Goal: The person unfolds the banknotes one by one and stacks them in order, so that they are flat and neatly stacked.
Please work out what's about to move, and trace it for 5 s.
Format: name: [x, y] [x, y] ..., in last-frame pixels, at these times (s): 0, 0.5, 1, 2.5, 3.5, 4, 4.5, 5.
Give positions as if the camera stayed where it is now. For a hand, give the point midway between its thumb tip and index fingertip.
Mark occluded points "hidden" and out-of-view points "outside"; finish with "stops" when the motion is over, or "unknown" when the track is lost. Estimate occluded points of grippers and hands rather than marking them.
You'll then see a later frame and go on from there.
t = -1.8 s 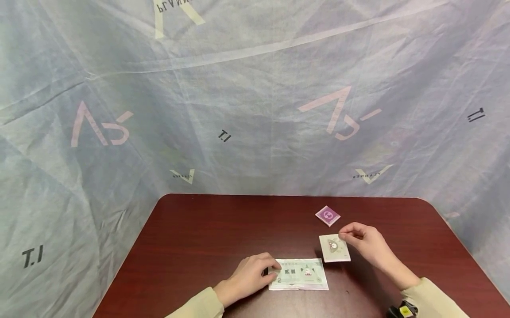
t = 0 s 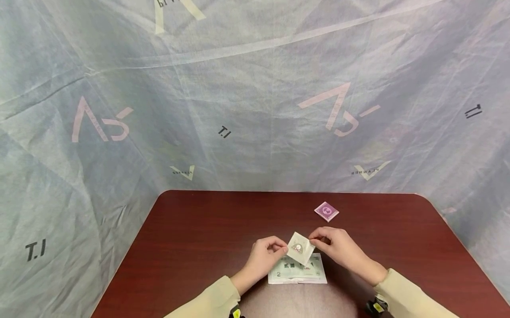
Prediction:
beige banknote: [300, 248] [297, 240] [295, 236] [306, 238] [306, 238] [300, 247] [298, 251] [297, 259]
left hand: [288, 250] [286, 247] [286, 243] [290, 235] [288, 239] [277, 242] [278, 253] [277, 261]
right hand: [311, 242] [311, 239] [307, 240] [320, 236] [327, 237] [324, 243] [321, 251] [318, 259]

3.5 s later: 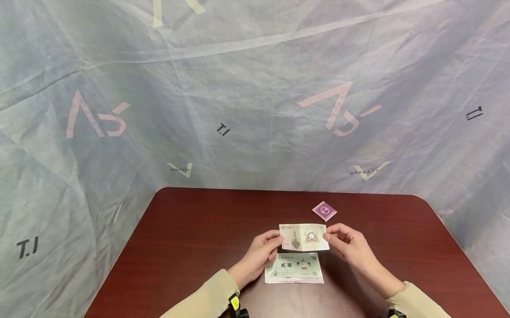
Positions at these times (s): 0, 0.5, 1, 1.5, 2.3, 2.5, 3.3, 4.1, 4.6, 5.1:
beige banknote: [304, 238] [299, 248] [296, 252] [296, 260] [296, 264] [296, 263] [296, 263] [296, 268] stops
left hand: [286, 238] [275, 241] [275, 253] [275, 261] [275, 266] stops
right hand: [325, 237] [322, 243] [319, 251] [316, 259] [315, 267] [315, 267] [314, 267] [330, 225] [335, 212] [332, 213]

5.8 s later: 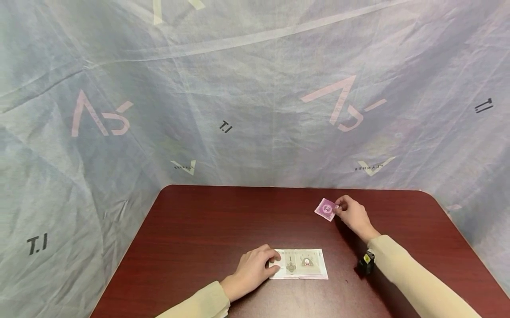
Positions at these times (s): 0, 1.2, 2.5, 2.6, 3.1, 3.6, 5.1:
purple banknote: [326, 209] [322, 236] [307, 258] [306, 258] [300, 253] [298, 248] [300, 242]
left hand: [280, 265] [278, 262] [296, 261] [295, 260] [289, 257] [288, 254] [281, 241]
right hand: [337, 207] [325, 225] [306, 244] [307, 240] [313, 242] stops

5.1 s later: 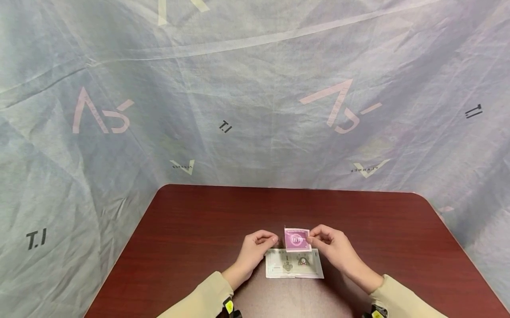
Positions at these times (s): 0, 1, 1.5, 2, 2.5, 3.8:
purple banknote: [297, 240] [296, 240] [296, 242] [294, 251] [293, 256] [293, 261]
left hand: [278, 240] [278, 241] [274, 243] [276, 247] [276, 256] [276, 264]
right hand: [309, 241] [315, 239] [317, 241] [314, 252] [313, 258] [311, 265]

